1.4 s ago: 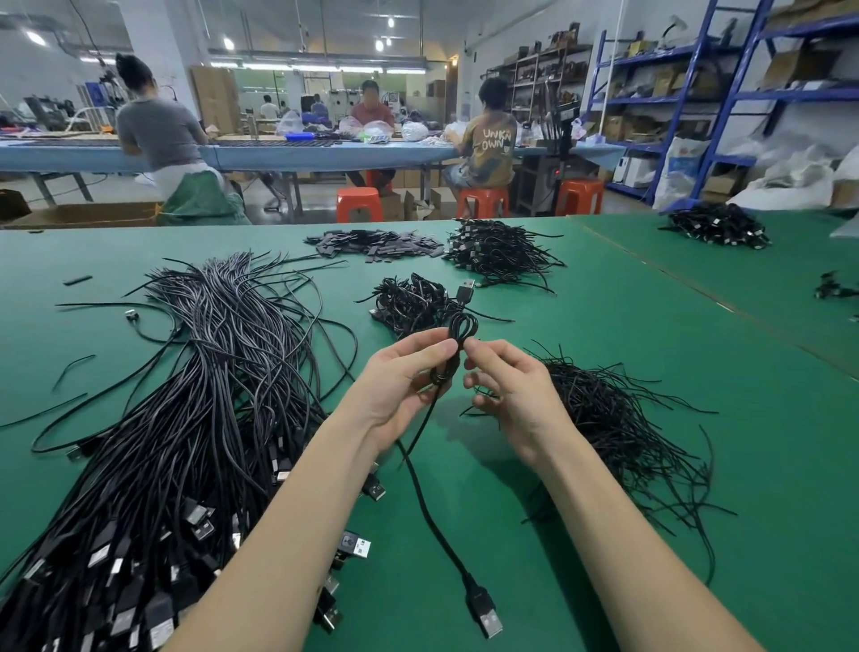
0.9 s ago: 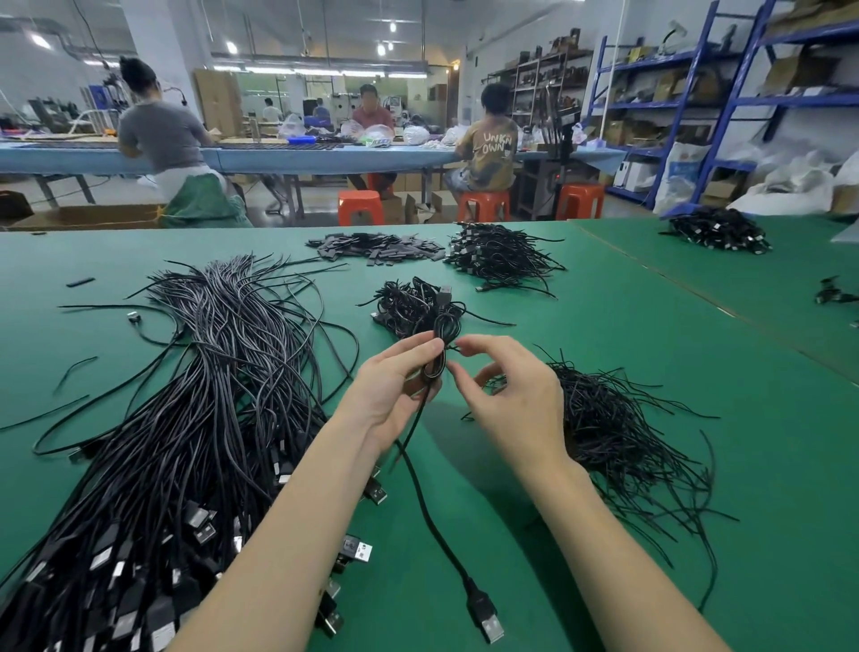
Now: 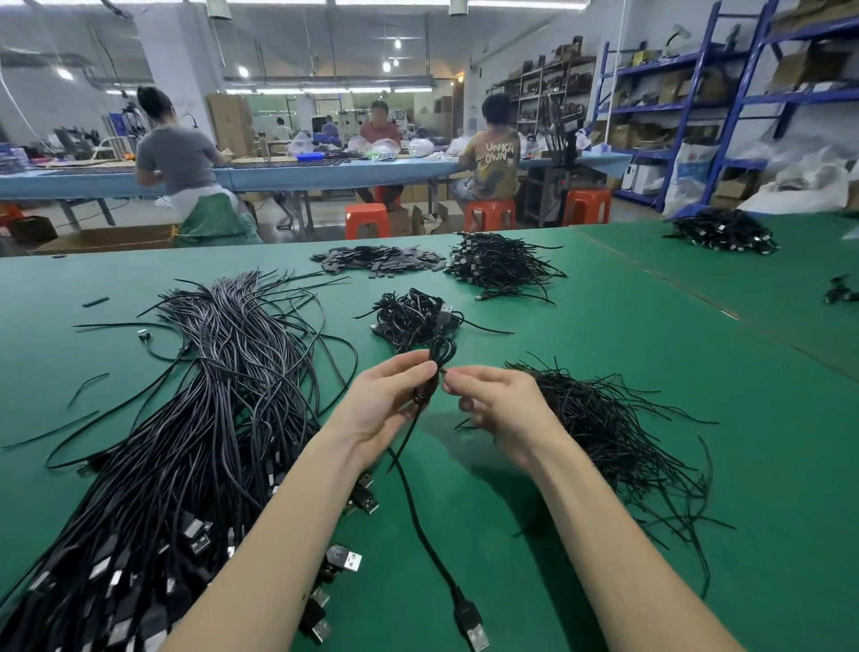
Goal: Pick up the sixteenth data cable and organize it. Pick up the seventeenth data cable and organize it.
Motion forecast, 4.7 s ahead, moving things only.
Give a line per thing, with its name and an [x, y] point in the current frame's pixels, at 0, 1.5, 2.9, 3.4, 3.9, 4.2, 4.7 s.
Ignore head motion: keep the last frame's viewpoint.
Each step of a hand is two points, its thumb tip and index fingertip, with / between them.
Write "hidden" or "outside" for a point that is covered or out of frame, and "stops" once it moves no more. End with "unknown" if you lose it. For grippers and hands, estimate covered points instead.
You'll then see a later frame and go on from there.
black USB data cable: [436, 363] [415, 328] hidden hidden hidden hidden hidden
black USB data cable: [412, 511] [409, 499] [426, 385] [424, 407] [372, 366] [391, 401] [373, 354]
left hand: [437, 373]/[435, 357] [421, 372]/[433, 385] [391, 318]/[442, 332] [385, 308]/[442, 327] [356, 303]/[417, 309] [408, 334]/[452, 386] [357, 301]/[413, 300]
right hand: [446, 382]/[446, 382] [391, 496]/[433, 478] [402, 395]/[400, 428] [448, 394]/[448, 399] [405, 449]/[408, 445] [442, 401]/[472, 382] [418, 435]/[421, 435]

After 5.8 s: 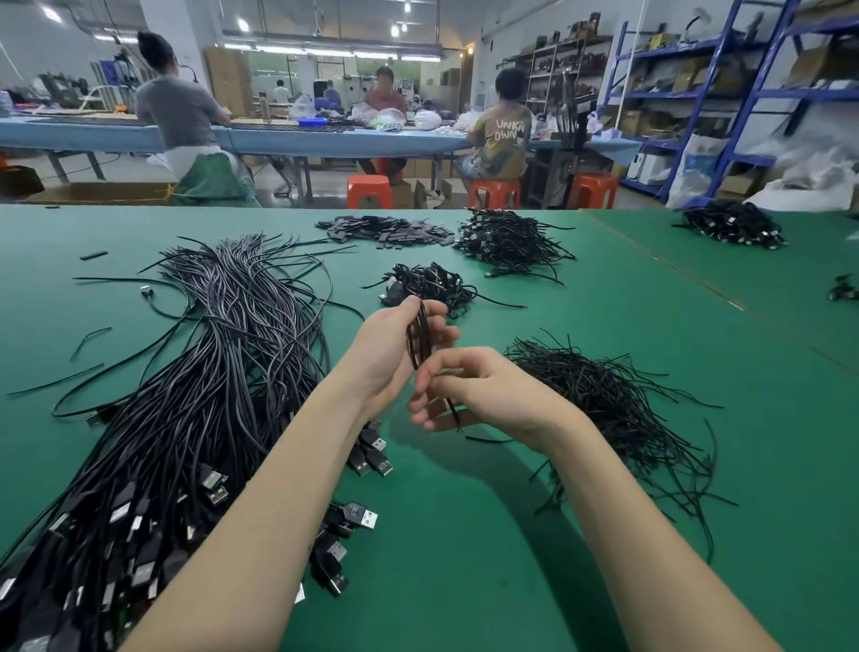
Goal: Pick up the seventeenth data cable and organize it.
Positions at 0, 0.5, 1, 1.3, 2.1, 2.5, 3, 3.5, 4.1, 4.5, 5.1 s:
black USB data cable: [420, 339] [438, 353] [453, 334] [474, 338] [432, 322] [454, 325] [451, 324] [486, 342] [463, 341] [440, 338] [443, 330]
black twist tie: hidden hidden hidden hidden [467, 316] [455, 328] [464, 334] [493, 344] [456, 329] stops
left hand: [414, 297]/[444, 313] [434, 304]/[435, 335] [444, 342]/[451, 338] [467, 341]/[468, 344] [427, 318]/[427, 324] [443, 321]/[441, 331] [438, 312]/[439, 327] [476, 338]/[467, 349] [457, 343]/[450, 335] [457, 331]/[455, 330] [449, 323]/[448, 314]
right hand: [429, 389]/[420, 397] [457, 332]/[459, 334] [458, 331]/[456, 318] [467, 313]/[471, 320] [473, 317]/[472, 318] [464, 333]/[454, 335] [466, 342]/[486, 333] [493, 353]/[503, 329] [467, 332]/[497, 314] [457, 320]/[461, 325] [457, 324]/[459, 332]

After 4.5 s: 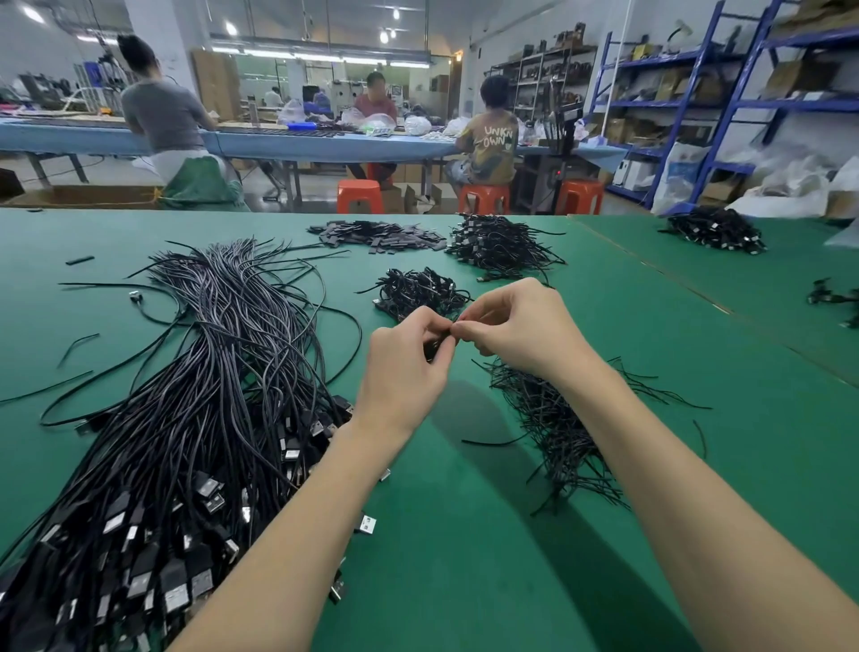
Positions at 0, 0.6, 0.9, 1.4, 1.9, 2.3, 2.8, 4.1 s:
black USB data cable: [436, 343] [439, 334] [475, 332] [442, 335] [436, 328] [438, 330] stops
black twist tie: [451, 328] [451, 328] [472, 348] [456, 330] [452, 321] [454, 326] [449, 333] [454, 333]
left hand: [453, 336]/[451, 334] [446, 328]/[444, 318] [467, 349]/[462, 326] [452, 324]/[450, 322] [443, 323]/[439, 310] [447, 324]/[444, 312] [444, 325]/[444, 322] [451, 330]/[441, 326]
right hand: [453, 324]/[457, 329] [453, 328]/[456, 337] [467, 349]/[465, 356] [466, 335]/[467, 325] [451, 332]/[447, 332] [464, 323]/[460, 336] [451, 342]/[458, 348] [455, 333]/[451, 341]

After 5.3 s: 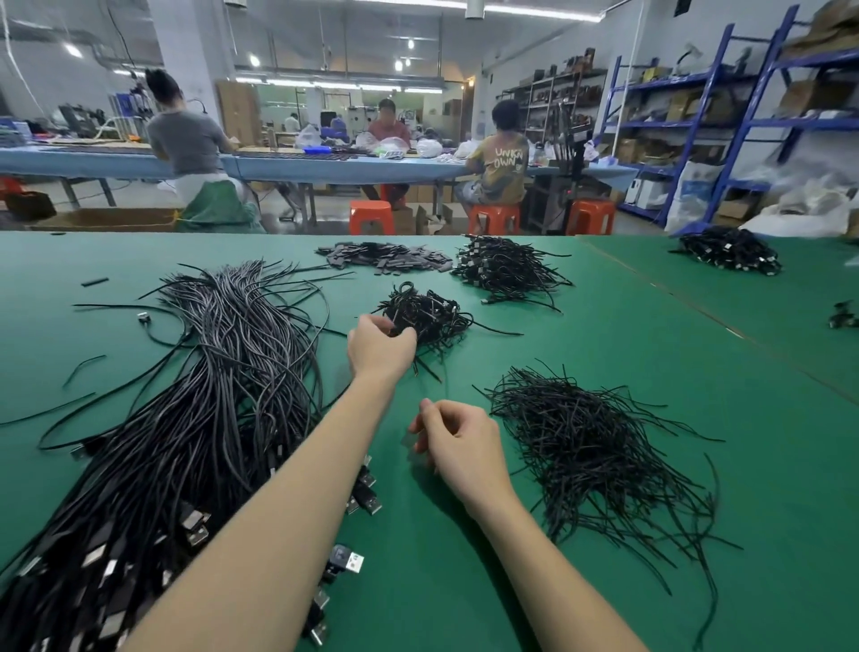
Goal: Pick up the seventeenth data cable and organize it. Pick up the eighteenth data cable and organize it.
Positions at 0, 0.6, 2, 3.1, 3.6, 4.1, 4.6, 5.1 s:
black USB data cable: hidden hidden [441, 360] [464, 328] [406, 379] [420, 354] [399, 369] [410, 361]
left hand: [408, 329]/[391, 326] [418, 370]/[410, 378] [439, 315]/[471, 355] [439, 335]/[474, 368] [410, 316]/[462, 343] [412, 330]/[443, 357] [400, 311]/[445, 335] [407, 329]/[434, 365]
right hand: [425, 398]/[415, 437] [508, 376]/[487, 386] [461, 373]/[420, 382] [469, 326]/[468, 321] [468, 397]/[478, 390] [432, 359]/[432, 356] [445, 404]/[460, 426] [432, 382]/[416, 375]

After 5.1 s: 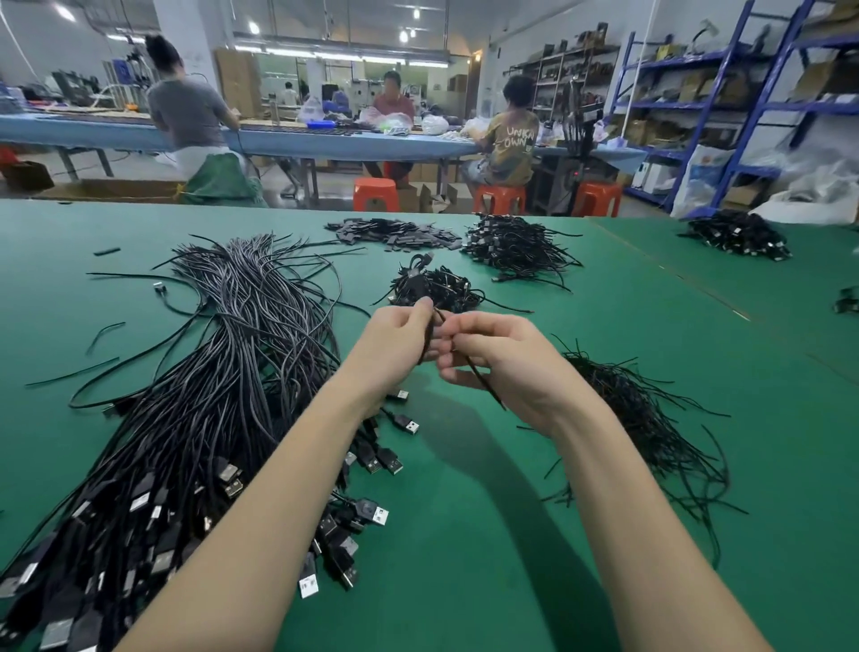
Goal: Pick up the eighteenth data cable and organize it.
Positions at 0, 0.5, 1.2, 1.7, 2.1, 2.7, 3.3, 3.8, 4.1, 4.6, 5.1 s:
black USB data cable: [432, 329] [430, 331] [463, 334] [466, 325] [483, 348] [450, 355] [459, 339] [456, 346] [457, 337] [509, 359] [486, 343]
black twist tie: hidden hidden hidden hidden hidden [525, 426] [462, 331] [460, 340] [470, 342] [494, 342] [474, 328]
left hand: [429, 299]/[455, 334] [413, 288]/[444, 305] [455, 319]/[467, 337] [463, 331]/[468, 355] [477, 332]/[473, 343] [445, 340]/[438, 348] [459, 330]/[453, 343] [444, 333]/[446, 343] [450, 324]/[446, 337] [499, 357]/[486, 366] [476, 343]/[465, 340]
right hand: [453, 350]/[440, 342] [442, 373]/[442, 366] [469, 324]/[475, 321] [470, 320]/[468, 305] [495, 310]/[496, 320] [528, 416]/[524, 411] [474, 332]/[469, 329] [467, 340]/[466, 337] [474, 343]/[466, 350] [512, 357]/[511, 358] [476, 327]/[481, 333]

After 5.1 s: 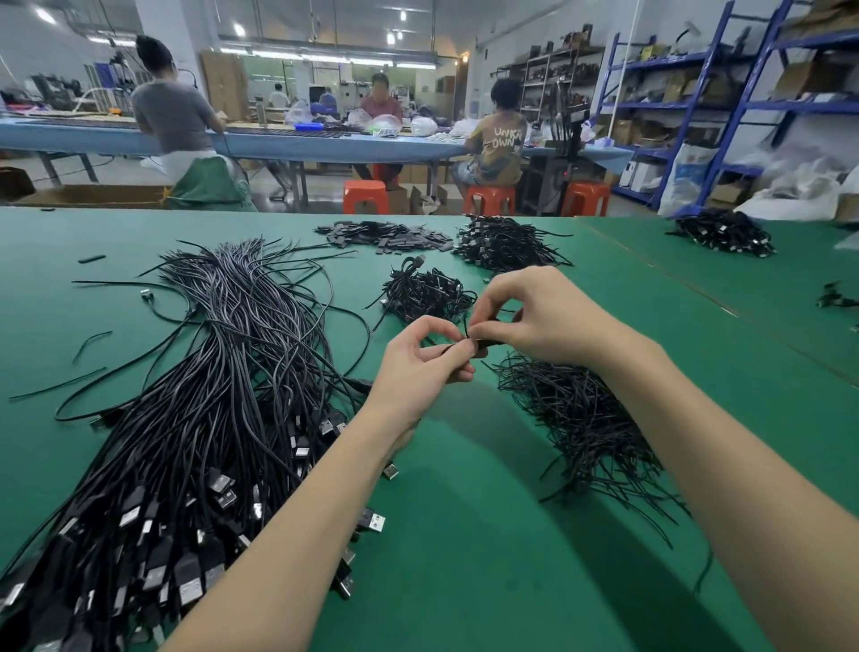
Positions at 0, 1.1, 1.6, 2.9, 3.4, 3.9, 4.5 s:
black USB data cable: [481, 345] [449, 355] [468, 334] [448, 346] [438, 350] [447, 340] [440, 343]
black twist tie: [468, 331] [464, 331] [468, 348] [457, 336] [450, 341] [459, 344] [457, 344]
left hand: [471, 346]/[460, 343] [458, 331]/[461, 333] [466, 350]/[461, 325] [455, 342]/[446, 325] [450, 340]/[438, 325] [457, 346]/[451, 330] [452, 343]/[446, 327]
right hand: [471, 329]/[475, 336] [466, 336]/[470, 340] [458, 352]/[462, 357] [455, 340]/[455, 349] [456, 342]/[454, 357] [456, 351]/[462, 359] [461, 346]/[457, 353]

